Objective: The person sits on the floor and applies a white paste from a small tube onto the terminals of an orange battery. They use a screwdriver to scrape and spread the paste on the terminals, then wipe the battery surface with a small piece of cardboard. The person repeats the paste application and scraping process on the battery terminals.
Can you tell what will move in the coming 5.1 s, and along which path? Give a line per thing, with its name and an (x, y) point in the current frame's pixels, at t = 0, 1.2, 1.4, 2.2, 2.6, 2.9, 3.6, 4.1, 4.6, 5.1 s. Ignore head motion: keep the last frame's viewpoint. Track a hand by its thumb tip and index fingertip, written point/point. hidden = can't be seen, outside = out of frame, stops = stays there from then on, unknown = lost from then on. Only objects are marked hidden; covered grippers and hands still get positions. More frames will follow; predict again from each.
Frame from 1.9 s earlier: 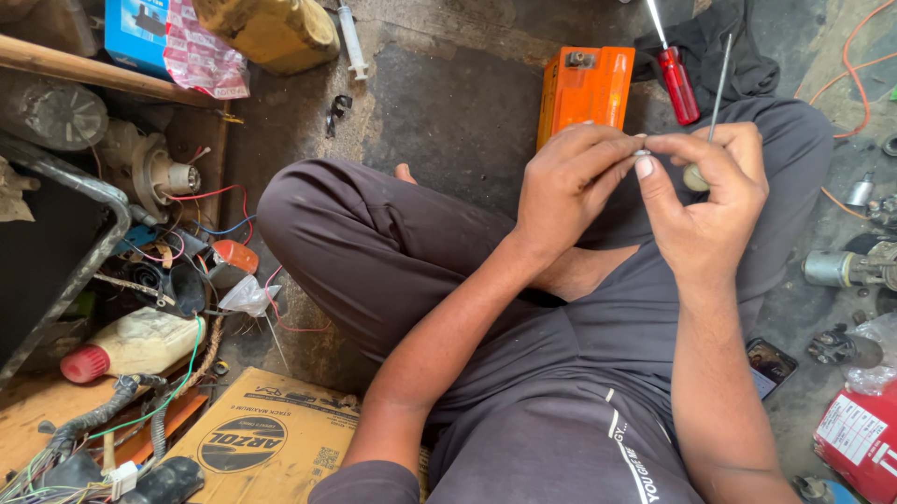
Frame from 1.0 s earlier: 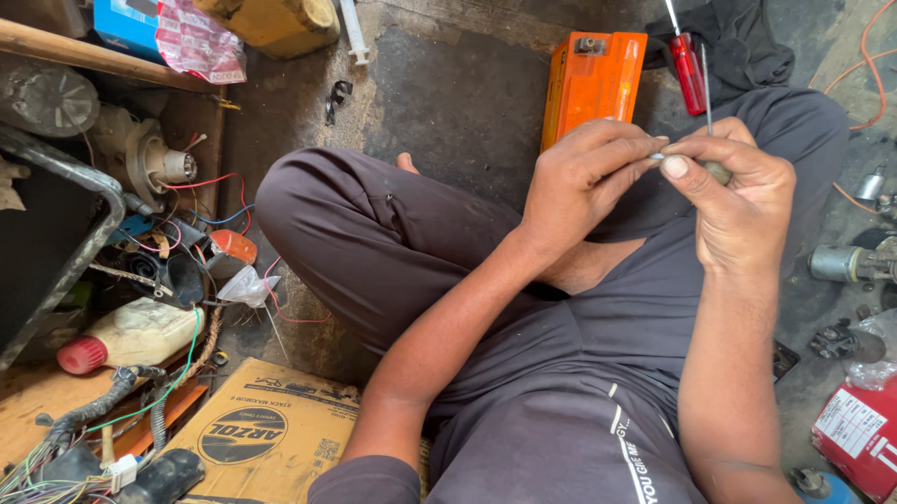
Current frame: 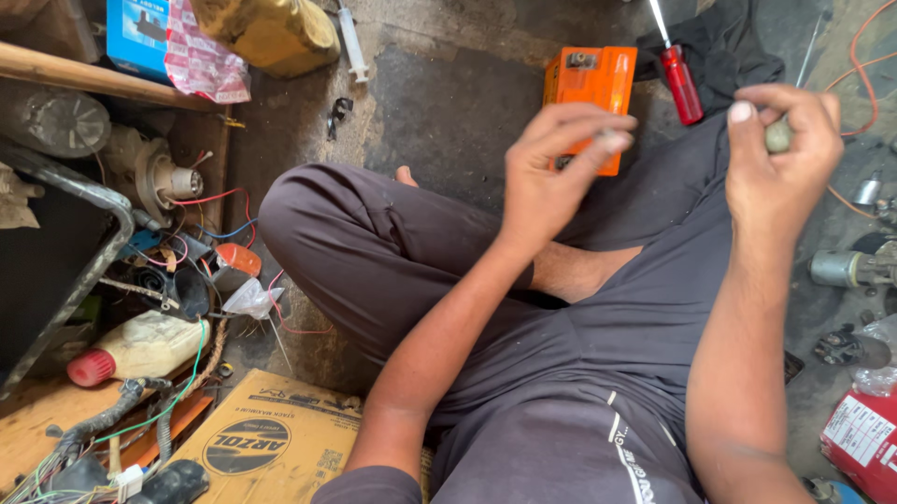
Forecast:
awl with a pale olive handle: (779, 132) hidden hidden (822, 70) stops
white pointed nozzle cap: (605, 136) (568, 112) (568, 112) (566, 98) (575, 111) (608, 154) (621, 164) (641, 183) (631, 179) (656, 201)
small white glue bottle: hidden outside outside outside (708, 137) (657, 228) (662, 240) (672, 245) (663, 243) (659, 238)
left hand: (615, 145)/(618, 132) (568, 94)/(577, 84) (567, 95)/(577, 85) (558, 86)/(571, 68) (562, 102)/(577, 86) (610, 149)/(612, 133) (631, 181)/(636, 157) (638, 197)/(658, 170) (644, 196)/(646, 173) (660, 219)/(659, 191)
right hand: (742, 121)/(752, 102) (766, 18)/(768, 35) (760, 28)/(766, 34) outside (659, 142)/(676, 108) (611, 189)/(626, 164) (610, 205)/(625, 175) (617, 207)/(634, 177) (620, 215)/(630, 183) (606, 208)/(623, 184)

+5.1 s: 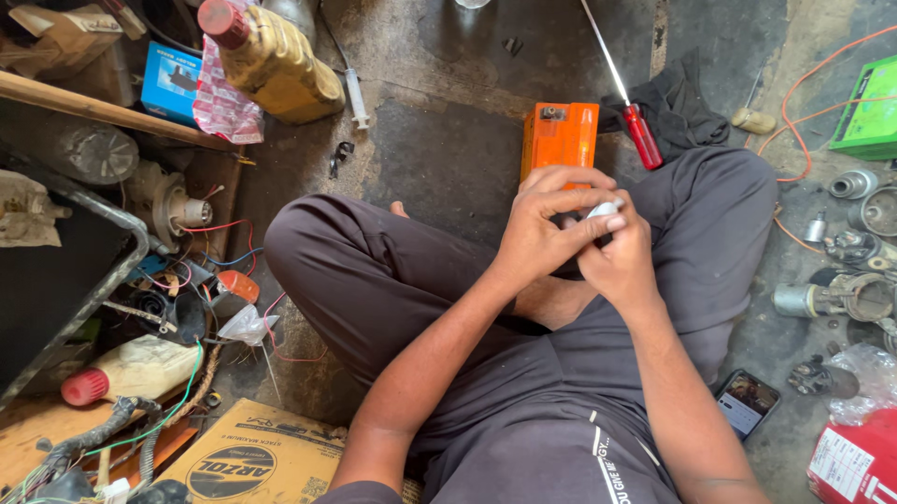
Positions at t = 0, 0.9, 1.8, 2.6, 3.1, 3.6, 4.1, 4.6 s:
white pointed nozzle cap: (611, 207) (605, 197) (666, 133) (617, 104) (617, 104) (618, 110) (619, 120) (617, 127)
small white glue bottle: (601, 216) (605, 218) (678, 141) (650, 82) (642, 85) (641, 91) (641, 102) (639, 108)
left hand: (616, 222)/(614, 198) (612, 210)/(621, 196) (564, 172)/(551, 131) (588, 190)/(586, 144) (583, 188)/(583, 144) (579, 182)/(570, 138) (572, 177)/(555, 132) (562, 168)/(534, 123)
right hand: (575, 223)/(588, 202) (627, 222)/(596, 190) (715, 123)/(673, 145) (650, 74)/(645, 103) (648, 79)/(647, 94) (648, 84)/(647, 99) (646, 94)/(647, 113) (643, 100)/(646, 116)

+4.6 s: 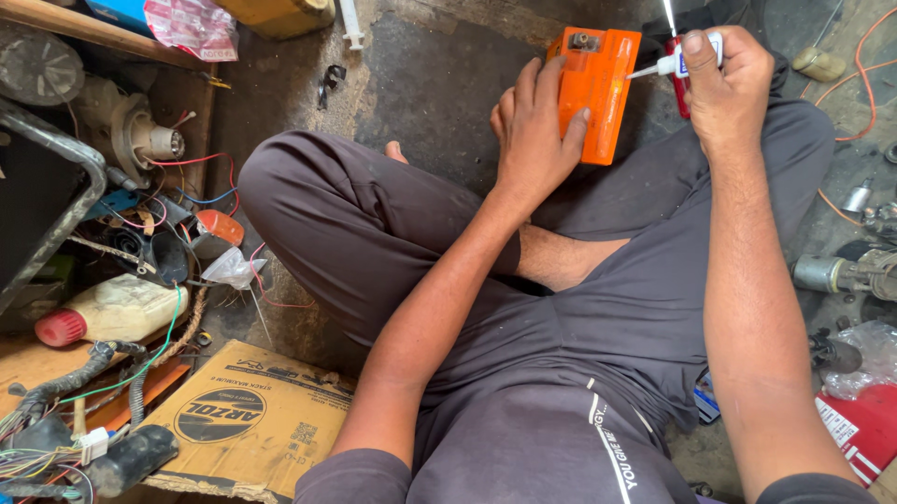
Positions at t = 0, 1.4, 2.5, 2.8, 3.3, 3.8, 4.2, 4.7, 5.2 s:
white pointed nozzle cap: (655, 69) (635, 126) (616, 146) (612, 145) (617, 133) (624, 113) (631, 90) (641, 59) (647, 33)
small white glue bottle: (697, 55) (673, 109) (652, 127) (648, 126) (652, 116) (661, 93) (669, 69) (681, 36) (689, 12)
right hand: (693, 37)/(691, 57) (659, 97)/(664, 106) (634, 118)/(642, 126) (630, 118)/(639, 126) (635, 105)/(642, 116) (646, 83)/(652, 97) (658, 60)/(661, 69) (670, 26)/(672, 41) (682, 1)/(679, 26)

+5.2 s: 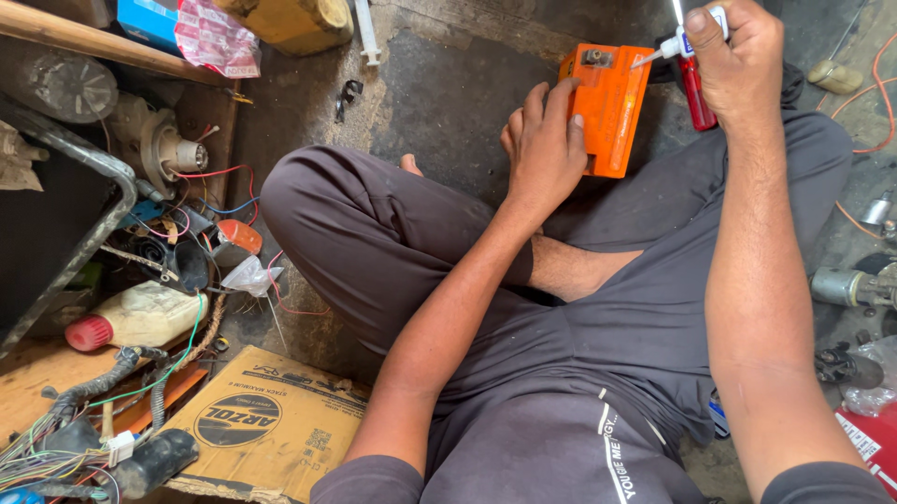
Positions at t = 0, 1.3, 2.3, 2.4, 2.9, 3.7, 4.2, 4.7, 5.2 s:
white pointed nozzle cap: (660, 52) (695, 23) hidden hidden (648, 40) stops
small white glue bottle: (702, 32) (730, 18) outside outside (630, 48) stops
left hand: (576, 123)/(570, 79) (582, 120)/(569, 76) (318, 186)/(301, 212) (322, 190)/(305, 210) (324, 159)/(312, 174) outside outside outside (464, 3)/outside
right hand: (695, 22)/(692, 45) outside/(750, 4) outside outside outside unknown

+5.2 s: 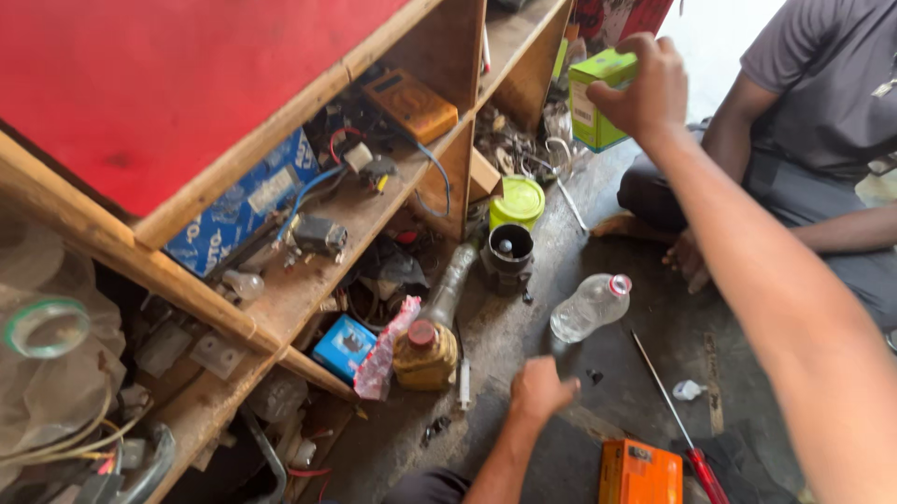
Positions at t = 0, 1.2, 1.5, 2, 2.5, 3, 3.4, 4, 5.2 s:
small lime green cardboard box: (604, 101) (573, 472) (576, 466) (563, 473) (570, 472) (561, 456) (567, 469) (570, 462) (571, 459)
left hand: (578, 381)/(552, 369) (555, 496)/(549, 452) (556, 499)/(549, 449) (535, 454)/(531, 423) (578, 476)/(568, 432) (531, 439)/(523, 414) (568, 496)/(542, 448) (551, 476)/(557, 419) (562, 476)/(555, 422)
right hand: (601, 86)/(626, 48) outside/(603, 477) (563, 493)/(606, 477) outside outside/(582, 451) (568, 467)/(589, 445) (567, 478)/(575, 451) (581, 460)/(573, 450) (570, 458)/(568, 450)

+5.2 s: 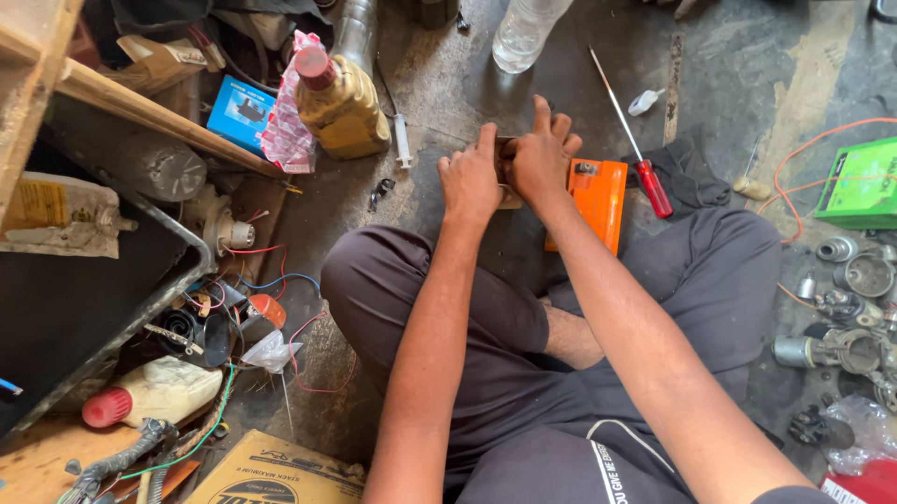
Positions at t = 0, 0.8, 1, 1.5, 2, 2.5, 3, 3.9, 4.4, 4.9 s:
left hand: (498, 182)/(489, 126) (511, 199)/(475, 125) (511, 194)/(471, 126) stops
right hand: (505, 161)/(503, 154) (623, 250)/(628, 241) (618, 248)/(624, 245) (614, 251)/(619, 248) (611, 252)/(616, 246) (611, 240)/(617, 237) (614, 234)/(614, 228) (616, 214)/(616, 208) (618, 203)/(619, 197) (615, 189)/(618, 186)

